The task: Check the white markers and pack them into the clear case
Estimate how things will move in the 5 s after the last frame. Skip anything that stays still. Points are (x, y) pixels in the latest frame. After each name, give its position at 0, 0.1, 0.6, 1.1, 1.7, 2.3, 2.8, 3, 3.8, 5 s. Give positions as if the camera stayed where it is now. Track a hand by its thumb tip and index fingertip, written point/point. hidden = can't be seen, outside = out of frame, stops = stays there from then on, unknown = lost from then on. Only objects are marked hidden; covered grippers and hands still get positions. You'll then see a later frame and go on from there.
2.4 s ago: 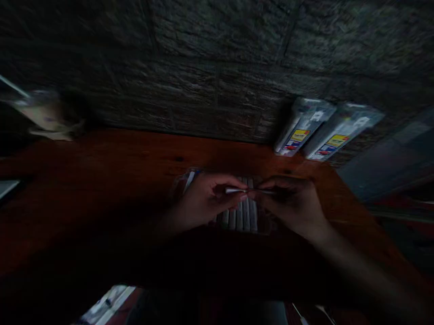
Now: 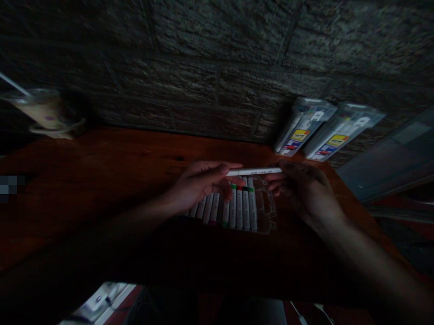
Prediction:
white marker with lime green end: (252, 172) (252, 172) (250, 173) (248, 183) (248, 189) (245, 175) (245, 173) (245, 173) (249, 168) (248, 172)
left hand: (231, 168)/(244, 166) (232, 169)/(246, 167) (234, 171)/(240, 168) (241, 183)/(239, 182) (248, 195)/(244, 193) (234, 173)/(235, 173) (233, 169)/(234, 174) (233, 168)/(231, 181) (228, 163)/(239, 161) (233, 174)/(237, 169)
right hand: (278, 161)/(275, 172) (278, 161)/(275, 172) (272, 168)/(270, 173) (254, 187)/(256, 187) (248, 200)/(252, 192) (266, 179)/(264, 180) (270, 174)/(266, 178) (273, 172)/(269, 177) (275, 164)/(273, 168) (272, 169)/(271, 172)

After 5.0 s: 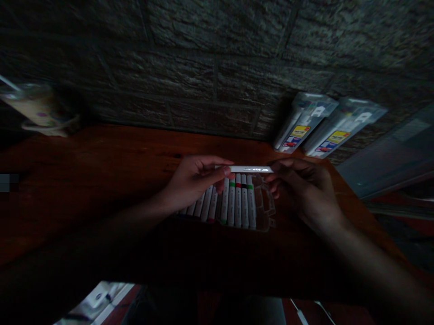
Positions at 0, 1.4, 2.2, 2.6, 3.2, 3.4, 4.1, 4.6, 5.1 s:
white marker with lime green end: (247, 169) (244, 181) (242, 174) (238, 171) (235, 170) (234, 168) (240, 176) (235, 177) (232, 171)
left hand: (232, 171)/(236, 166) (235, 173)/(240, 180) (224, 162)/(227, 169) (220, 155)/(220, 158) (230, 160)/(227, 162) (236, 170)/(238, 164) (239, 174)/(236, 172) (226, 155)/(223, 154) (221, 150)/(219, 150)
right hand: (271, 165)/(271, 169) (252, 187)/(255, 185) (265, 178)/(259, 180) (263, 182)/(254, 172) (252, 190)/(248, 182) (255, 188)/(247, 185) (251, 198)/(246, 195) (245, 206)/(241, 197) (247, 200)/(249, 205)

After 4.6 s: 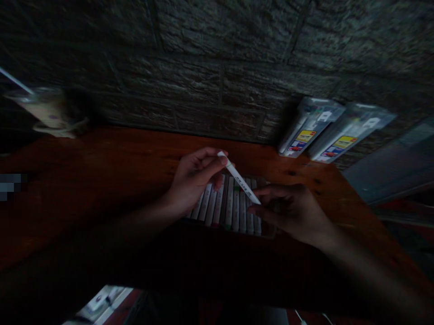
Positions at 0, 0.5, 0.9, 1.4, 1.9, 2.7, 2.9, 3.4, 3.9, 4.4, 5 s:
white marker with lime green end: (240, 181) (238, 175) (239, 175) (248, 187) (245, 181) (262, 215) (262, 217) (263, 217) (261, 208) (271, 193) (269, 205)
left hand: (232, 159)/(228, 157) (227, 154)/(225, 153) (236, 163)/(233, 166) (242, 176)/(237, 177) (241, 177)/(241, 170) (262, 220)/(267, 205) (262, 220)/(270, 207) (262, 220)/(268, 208) (262, 219)/(265, 205) (253, 195)/(254, 172) (263, 220)/(281, 194)
right hand: (251, 211)/(246, 201) (252, 205)/(254, 210) (254, 205)/(257, 218) (272, 195)/(258, 205) (253, 205)/(248, 203) (256, 202)/(249, 198) (255, 204)/(248, 198) (255, 205)/(248, 199) (255, 213)/(249, 202) (265, 189)/(268, 158) (265, 188)/(260, 186)

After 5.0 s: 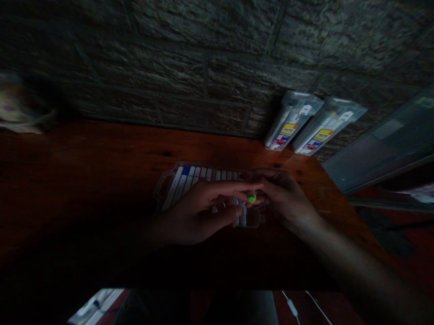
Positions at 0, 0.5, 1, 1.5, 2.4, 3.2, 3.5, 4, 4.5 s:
white marker with lime green end: (252, 197) (255, 197) (255, 199) (260, 187) (251, 195) (248, 195) (248, 195) (248, 196) (247, 192)
left hand: (245, 211)/(262, 185) (247, 214)/(263, 187) (247, 215)/(264, 192) (239, 233)/(266, 223) (251, 233)/(258, 223) (255, 228)/(257, 224) (254, 230)/(258, 225) (253, 229)/(257, 223) (256, 225)/(255, 208)
right hand: (248, 180)/(244, 179) (247, 182)/(240, 187) (248, 182)/(243, 189) (257, 168)/(255, 150) (245, 179)/(246, 171) (246, 182)/(244, 180) (246, 182)/(244, 181) (245, 183)/(244, 181) (252, 175)/(249, 174)

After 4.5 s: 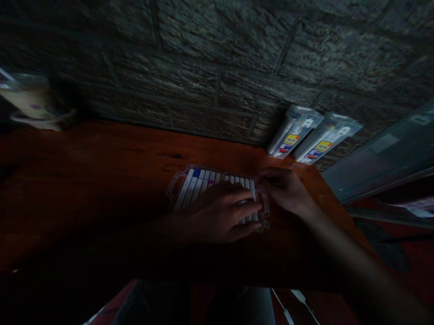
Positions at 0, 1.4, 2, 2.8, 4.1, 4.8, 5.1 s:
left hand: (262, 225)/(260, 210) (193, 166)/(187, 171) (193, 166)/(187, 172) (194, 168)/(188, 172) (188, 170)/(182, 175) (194, 172)/(192, 177) (192, 172)/(190, 177)
right hand: (256, 179)/(253, 178) (189, 179)/(187, 175) (192, 174)/(192, 172) (203, 169)/(205, 176) (226, 164)/(226, 172) (225, 178)/(220, 184) (230, 173)/(228, 183)

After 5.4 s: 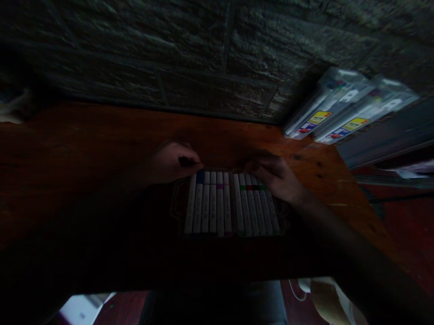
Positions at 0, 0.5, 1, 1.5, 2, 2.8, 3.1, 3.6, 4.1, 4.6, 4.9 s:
left hand: (202, 166)/(199, 170) (201, 166)/(199, 170) (198, 166)/(193, 170) (210, 168)/(205, 172) (209, 167)/(202, 173) (209, 166)/(201, 172) (209, 167)/(201, 172) (208, 158)/(201, 167) (163, 146)/(167, 147) (144, 181)/(151, 178) (155, 185)/(162, 186)
right hand: (247, 163)/(246, 176) (250, 160)/(249, 177) (252, 158)/(251, 174) (250, 157)/(249, 175) (253, 156)/(262, 178) (257, 152)/(261, 173) (257, 151)/(259, 170) (269, 144)/(259, 160) (276, 149)/(271, 148) (292, 187)/(289, 178) (288, 188)/(285, 180)

